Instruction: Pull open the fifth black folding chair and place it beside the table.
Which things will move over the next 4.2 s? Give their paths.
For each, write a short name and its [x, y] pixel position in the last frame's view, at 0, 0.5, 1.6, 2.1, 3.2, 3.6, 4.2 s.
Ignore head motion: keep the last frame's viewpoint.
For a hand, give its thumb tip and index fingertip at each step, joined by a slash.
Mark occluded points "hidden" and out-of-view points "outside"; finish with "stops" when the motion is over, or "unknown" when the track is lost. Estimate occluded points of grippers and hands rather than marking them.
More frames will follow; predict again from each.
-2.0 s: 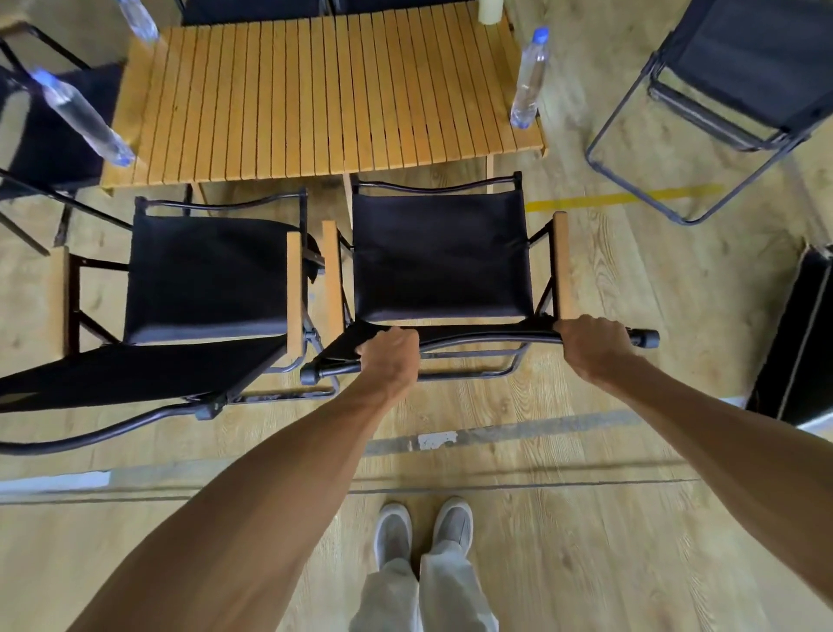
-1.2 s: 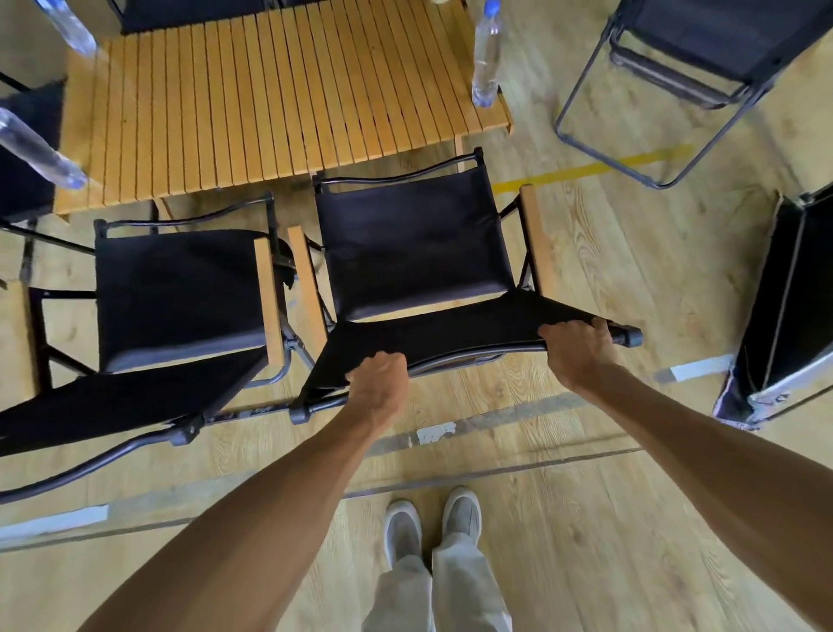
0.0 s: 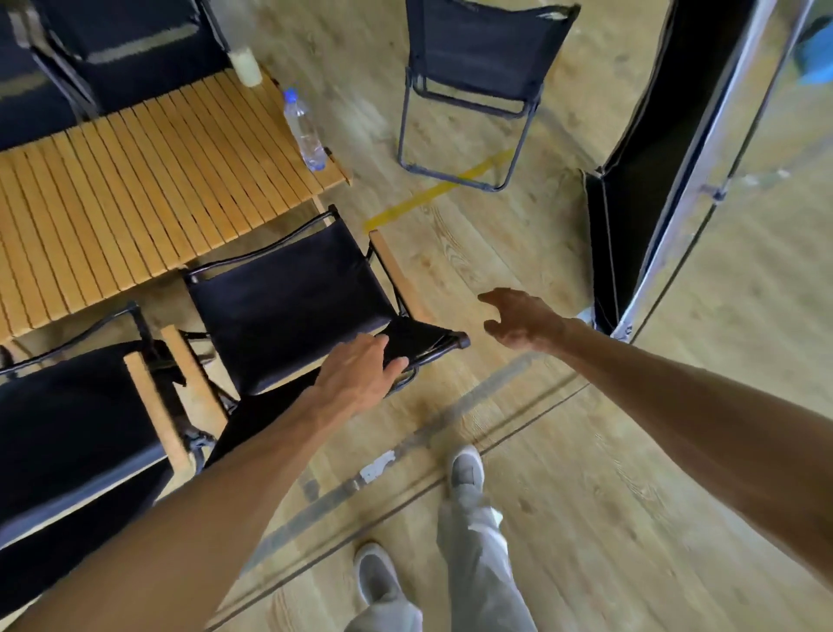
black folding chair with wooden armrests: [475, 76] [475, 76] [480, 48] [481, 72] [369, 79] [378, 87] [399, 101]
left hand: [403, 355]/[383, 332] [497, 199]/[475, 195] outside [429, 3]/[416, 5] [437, 18]/[427, 40] [470, 16]/[467, 34] [509, 18]/[512, 38]
right hand: [484, 318]/[480, 291] [547, 178]/[539, 158] [530, 9]/[543, 16] [547, 52]/[557, 62] outside outside outside

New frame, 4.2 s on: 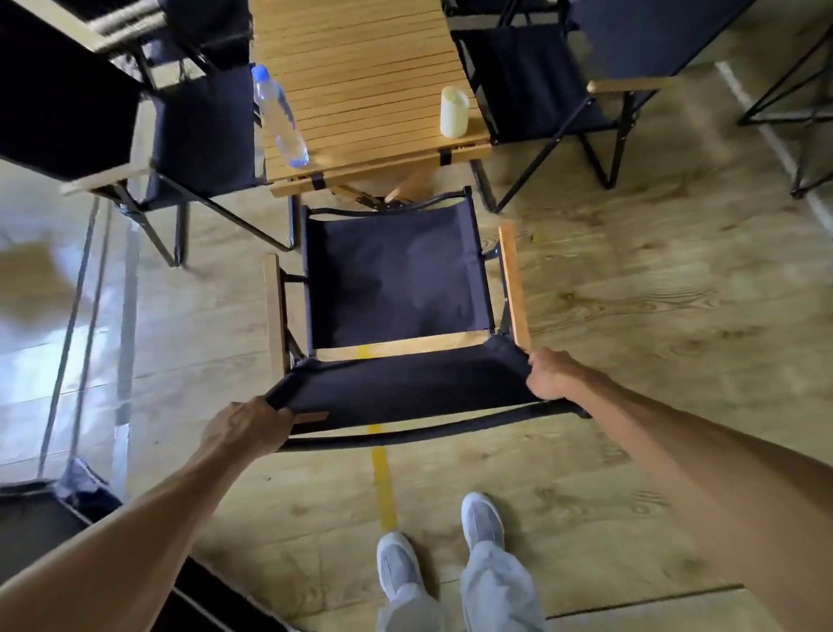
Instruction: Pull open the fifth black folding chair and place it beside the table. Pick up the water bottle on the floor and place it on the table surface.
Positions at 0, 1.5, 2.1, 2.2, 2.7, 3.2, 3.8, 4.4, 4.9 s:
black folding chair with wooden armrests: [398, 300] [389, 334] [381, 309] [378, 305] [393, 297] [407, 298] [417, 301] [368, 260] [368, 260]
left hand: [282, 411]/[269, 414] [354, 422]/[344, 411] [357, 408]/[349, 397] [354, 408]/[346, 397] [357, 382]/[348, 369] [357, 398]/[346, 385] [350, 413]/[331, 384] [503, 559]/[439, 476] outside
right hand: [536, 379]/[534, 371] [521, 388]/[501, 383] [519, 376]/[506, 377] [517, 370]/[503, 370] [516, 348]/[491, 343] [517, 355]/[502, 360] [508, 367]/[497, 371] [585, 494]/[599, 396] outside

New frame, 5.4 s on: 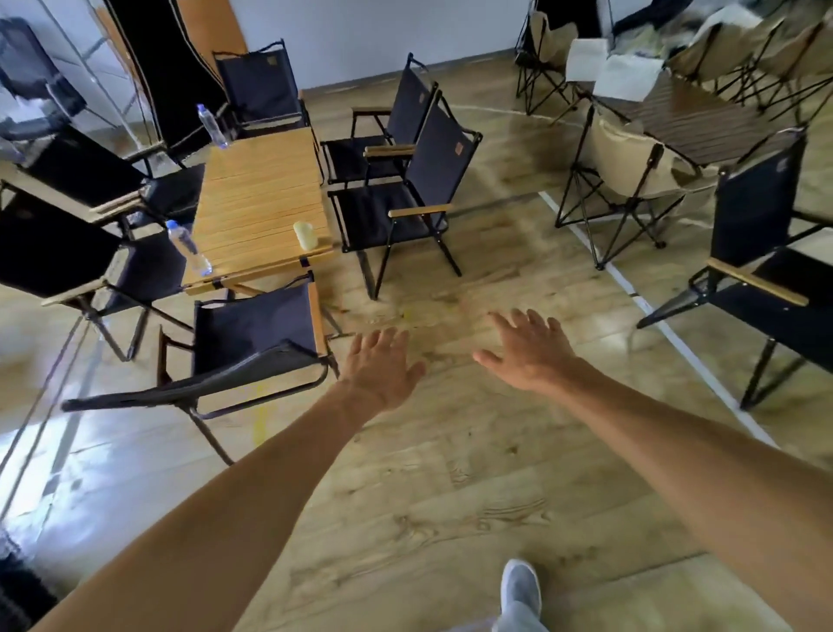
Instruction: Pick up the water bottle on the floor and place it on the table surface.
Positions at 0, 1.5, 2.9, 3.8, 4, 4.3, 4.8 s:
clear water bottle with blue cap and label: [433, 196] [433, 196] [433, 196] [452, 159] [454, 118] [438, 50] [377, 3]
left hand: [425, 360]/[405, 328] [528, 99]/[519, 99] [452, 153]/[439, 158] [461, 158]/[458, 160] [464, 120]/[458, 125] [448, 55]/[441, 54] [389, 7]/[380, 7]
right hand: [474, 349]/[495, 311] [537, 92]/[542, 87] [458, 147]/[456, 152] [449, 152]/[447, 155] [454, 110]/[451, 108] [436, 41]/[435, 39] outside

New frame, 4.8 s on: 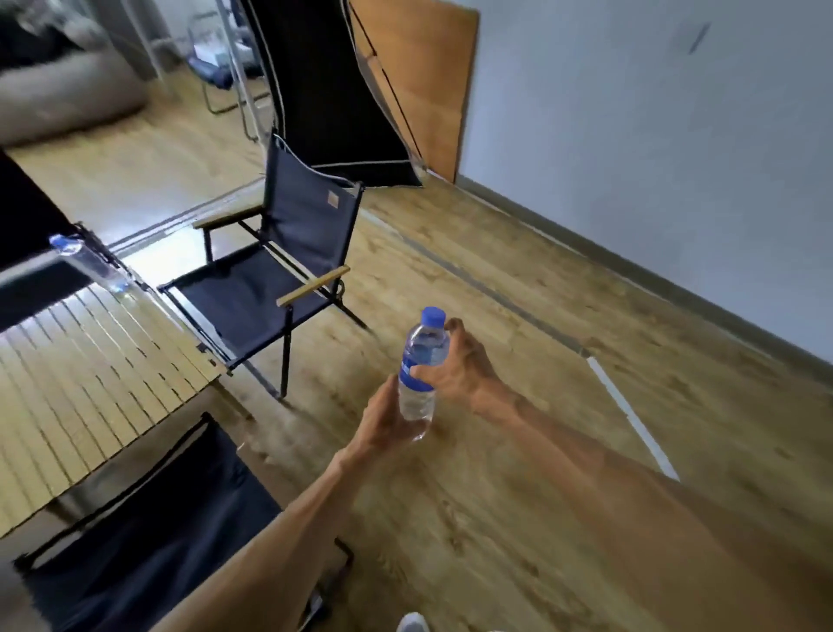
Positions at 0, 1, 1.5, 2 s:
clear water bottle with blue cap and label: [422, 371] [148, 331] [156, 348] [160, 345]
left hand: [427, 422]/[418, 390] [167, 335]/[155, 340] [181, 361]/[157, 360] [190, 361]/[161, 361]
right hand: [413, 366]/[437, 338] [137, 321]/[120, 308] [154, 343]/[130, 339] [167, 345]/[137, 342]

